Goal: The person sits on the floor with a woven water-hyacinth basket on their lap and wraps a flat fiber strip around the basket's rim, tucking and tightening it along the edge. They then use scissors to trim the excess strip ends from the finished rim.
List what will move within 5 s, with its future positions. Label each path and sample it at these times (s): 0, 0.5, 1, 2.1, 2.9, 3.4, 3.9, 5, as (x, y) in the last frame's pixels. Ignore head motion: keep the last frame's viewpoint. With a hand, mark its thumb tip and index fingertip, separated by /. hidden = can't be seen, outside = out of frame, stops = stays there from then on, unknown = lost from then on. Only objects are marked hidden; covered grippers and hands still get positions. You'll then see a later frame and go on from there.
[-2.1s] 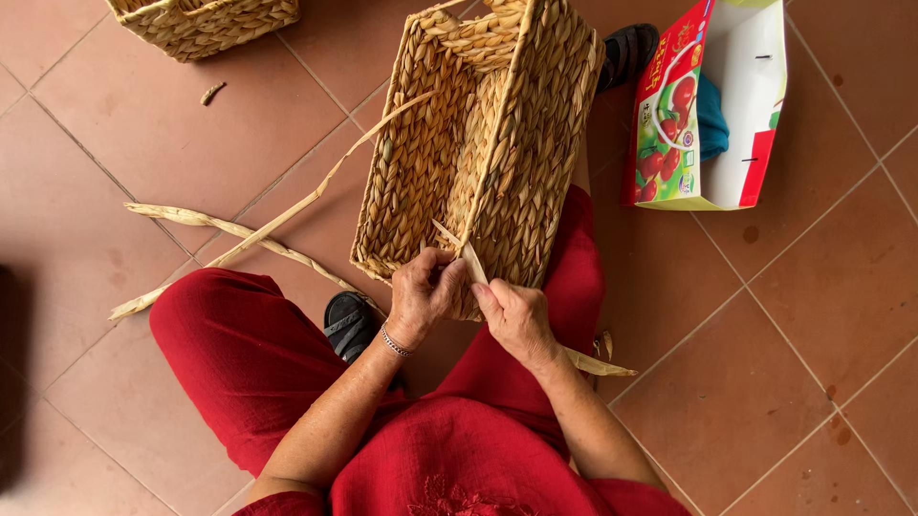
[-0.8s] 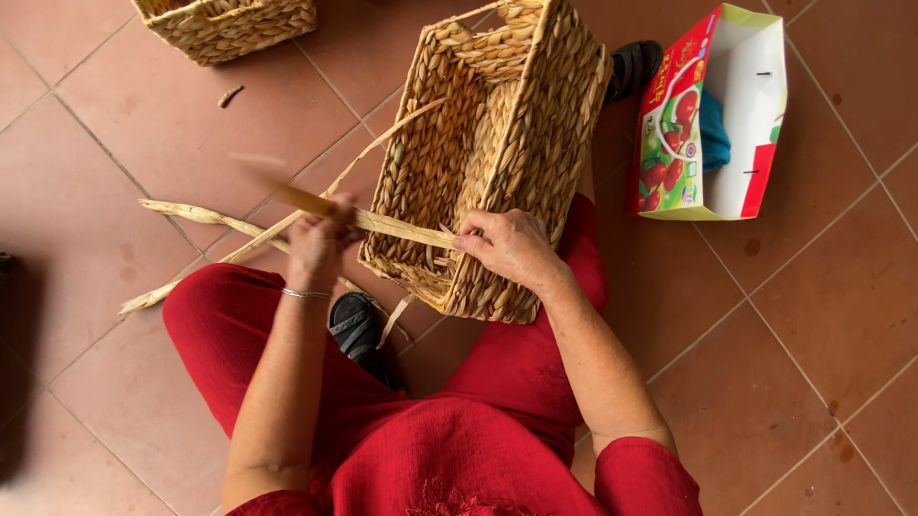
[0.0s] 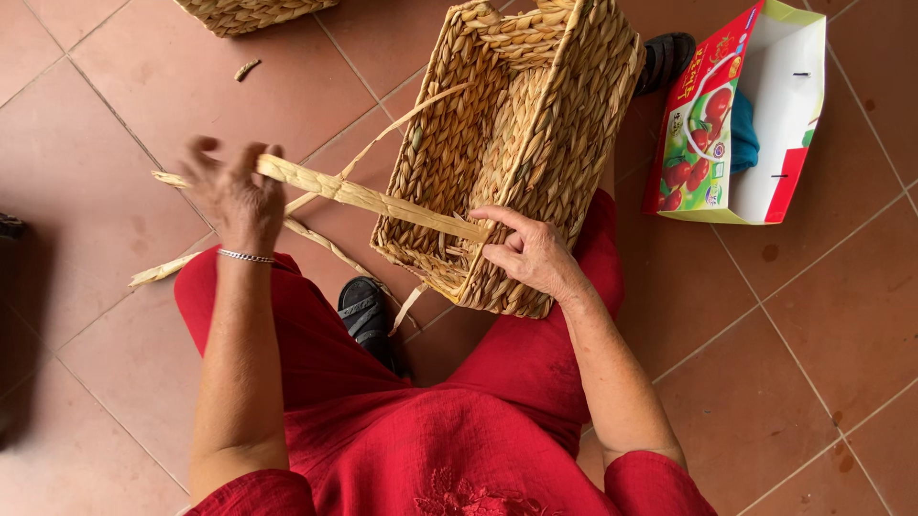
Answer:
flat fiber strip: (337, 188) (384, 188) (407, 167) (544, 327) (529, 343) (517, 334) (430, 230) (363, 209)
left hand: (277, 149)/(261, 146) (467, 244)/(466, 224) (477, 247)/(479, 231) (478, 253)/(476, 248) (485, 262)/(474, 263) (482, 279)/(477, 249) (440, 219)/(451, 222) (349, 197)/(383, 213)
right hand: (489, 254)/(475, 211) (491, 256)/(484, 201) (489, 257)/(494, 244) (617, 405)/(624, 404) (497, 304)/(511, 323) (508, 310)/(523, 334) (485, 238)/(477, 222) (491, 269)/(477, 217)

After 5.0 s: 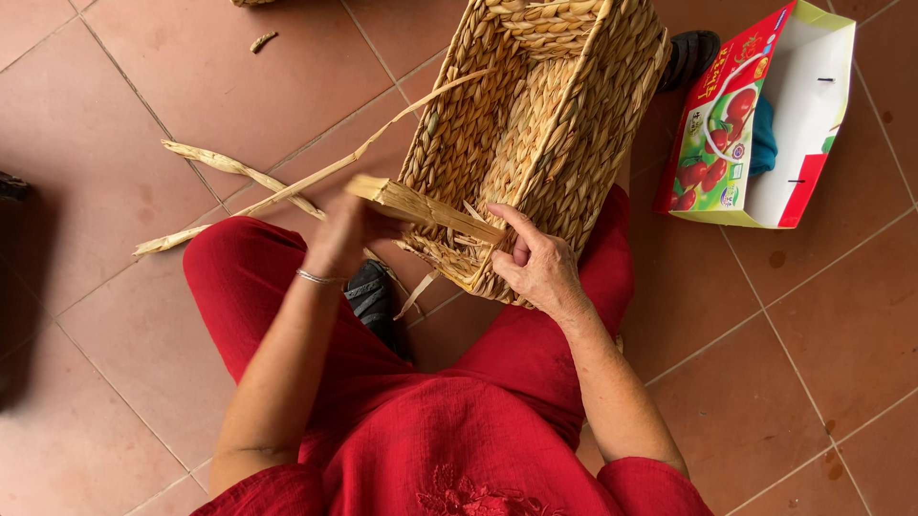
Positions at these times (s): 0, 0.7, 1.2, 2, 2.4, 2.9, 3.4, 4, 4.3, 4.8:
flat fiber strip: (376, 191) (420, 195) (420, 206) (552, 309) (537, 308) (522, 338) (521, 340) (427, 275) (366, 193) (370, 201)
left hand: (362, 177)/(395, 196) (484, 255)/(480, 223) (481, 248)/(476, 231) (483, 254)/(479, 237) (481, 259)/(475, 259) (485, 272)/(475, 272) (478, 282)/(476, 253) (458, 233)/(461, 247) (365, 188)/(339, 162) (335, 186)/(323, 172)
right hand: (502, 258)/(491, 205) (496, 255)/(511, 239) (497, 264)/(504, 251) (636, 364)/(638, 365) (580, 342)/(591, 311) (508, 309)/(527, 332) (516, 316)/(515, 338) (481, 252)/(481, 244) (486, 256)/(477, 231) (485, 277)/(478, 228)

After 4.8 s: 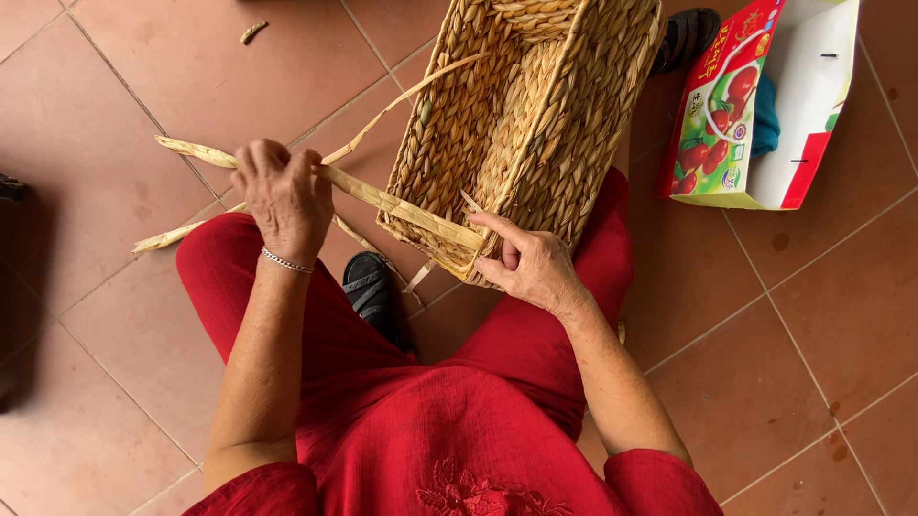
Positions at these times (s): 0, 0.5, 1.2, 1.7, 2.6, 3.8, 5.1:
flat fiber strip: (366, 192) (427, 227) (440, 218) (439, 221) (536, 339) (485, 352) (385, 209)
left hand: (330, 178)/(317, 163) (456, 253)/(454, 234) (479, 260)/(474, 231) (466, 247)/(475, 229) (481, 268)/(461, 249) (476, 293)/(462, 262) (365, 185)/(351, 177)
right hand: (483, 266)/(475, 217) (490, 262)/(483, 215) (488, 264)/(494, 255) (490, 264)/(497, 271) (597, 409)/(608, 409) (485, 350)/(492, 360) (478, 266)/(473, 225)

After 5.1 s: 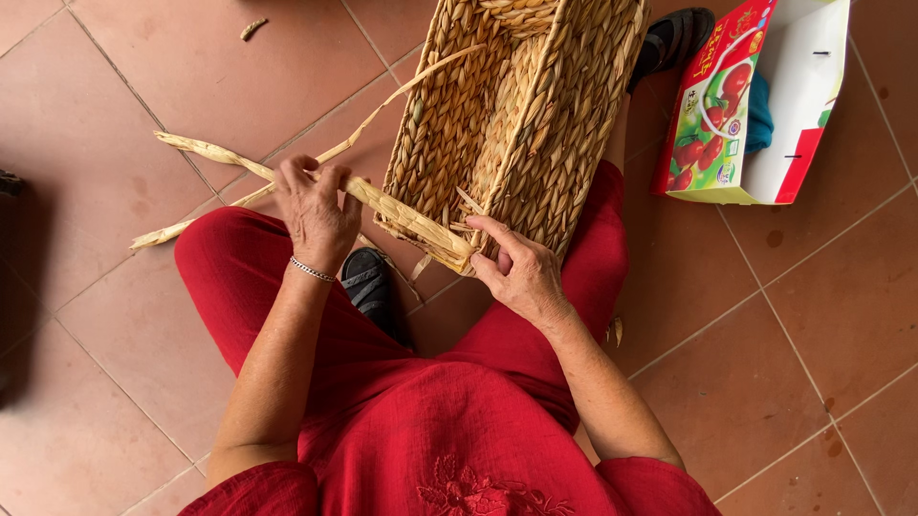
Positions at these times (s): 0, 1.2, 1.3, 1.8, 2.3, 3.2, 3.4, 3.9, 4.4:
woven water-hyacinth basket: (514, 119) (515, 120) (514, 119) (512, 121) (513, 123) (510, 126) (510, 128) (497, 129) (490, 128)
flat fiber strip: (384, 204) (438, 224) (438, 223) (436, 236) (517, 303) (490, 301) (484, 302) (469, 321) (422, 356)
left hand: (364, 181)/(350, 172) (470, 261)/(470, 230) (466, 260)/(471, 230) (452, 258)/(463, 235) (459, 272)/(468, 256) (473, 273)/(462, 263) (469, 273)/(464, 264) (472, 315)/(453, 262) (435, 268)/(437, 253)
right hand: (477, 261)/(472, 219) (484, 261)/(499, 227) (482, 260)/(495, 245) (485, 268)/(492, 274) (579, 349)/(581, 355) (481, 299)/(499, 315) (481, 306)/(498, 327) (462, 340)/(475, 342) (492, 283)/(545, 234)

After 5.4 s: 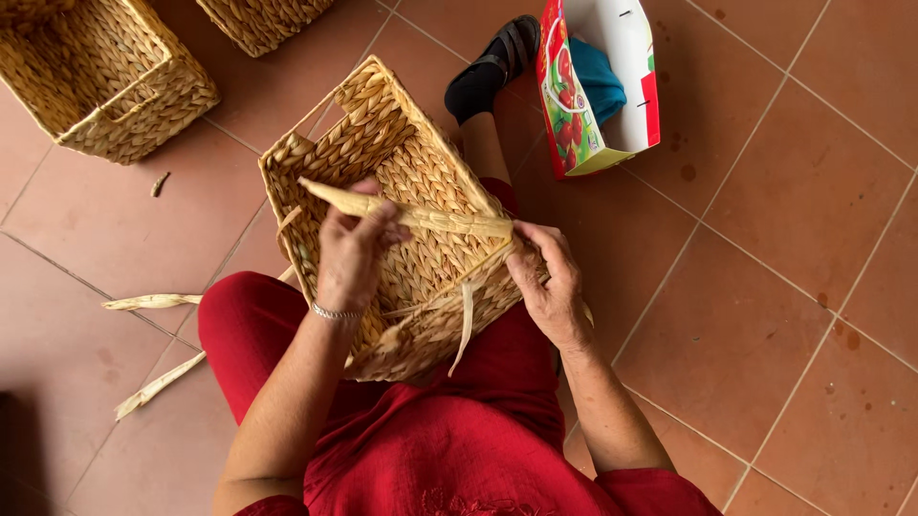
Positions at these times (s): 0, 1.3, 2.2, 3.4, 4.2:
flat fiber strip: (409, 215) (472, 195) (526, 309) (528, 345) (456, 192)
left hand: (381, 202)/(376, 184) (473, 221)/(476, 214) (496, 260)/(501, 239) (496, 275)/(506, 251) (432, 188)/(431, 159)
right hand: (509, 260)/(520, 226) (500, 257)/(518, 245) (565, 374)/(575, 382) (541, 321)/(534, 331) (500, 255)/(524, 234)

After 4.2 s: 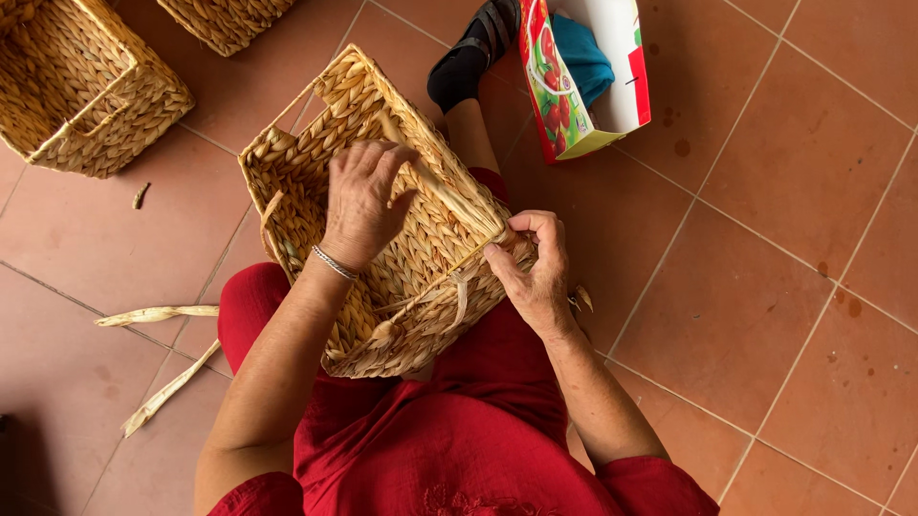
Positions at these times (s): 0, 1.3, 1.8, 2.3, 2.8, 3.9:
flat fiber strip: (442, 186) (476, 230) (498, 288) (497, 311) (474, 319) (453, 216)
left hand: (418, 183)/(414, 153) (469, 258)/(473, 212) (476, 258)/(474, 251) (475, 265)/(467, 259) (479, 263)/(476, 219) (434, 218)/(445, 221)
right hand: (491, 249)/(515, 226) (515, 275)/(523, 280) (514, 344)/(521, 323) (487, 297)/(497, 312) (490, 277)/(499, 279) (491, 261)/(512, 208)

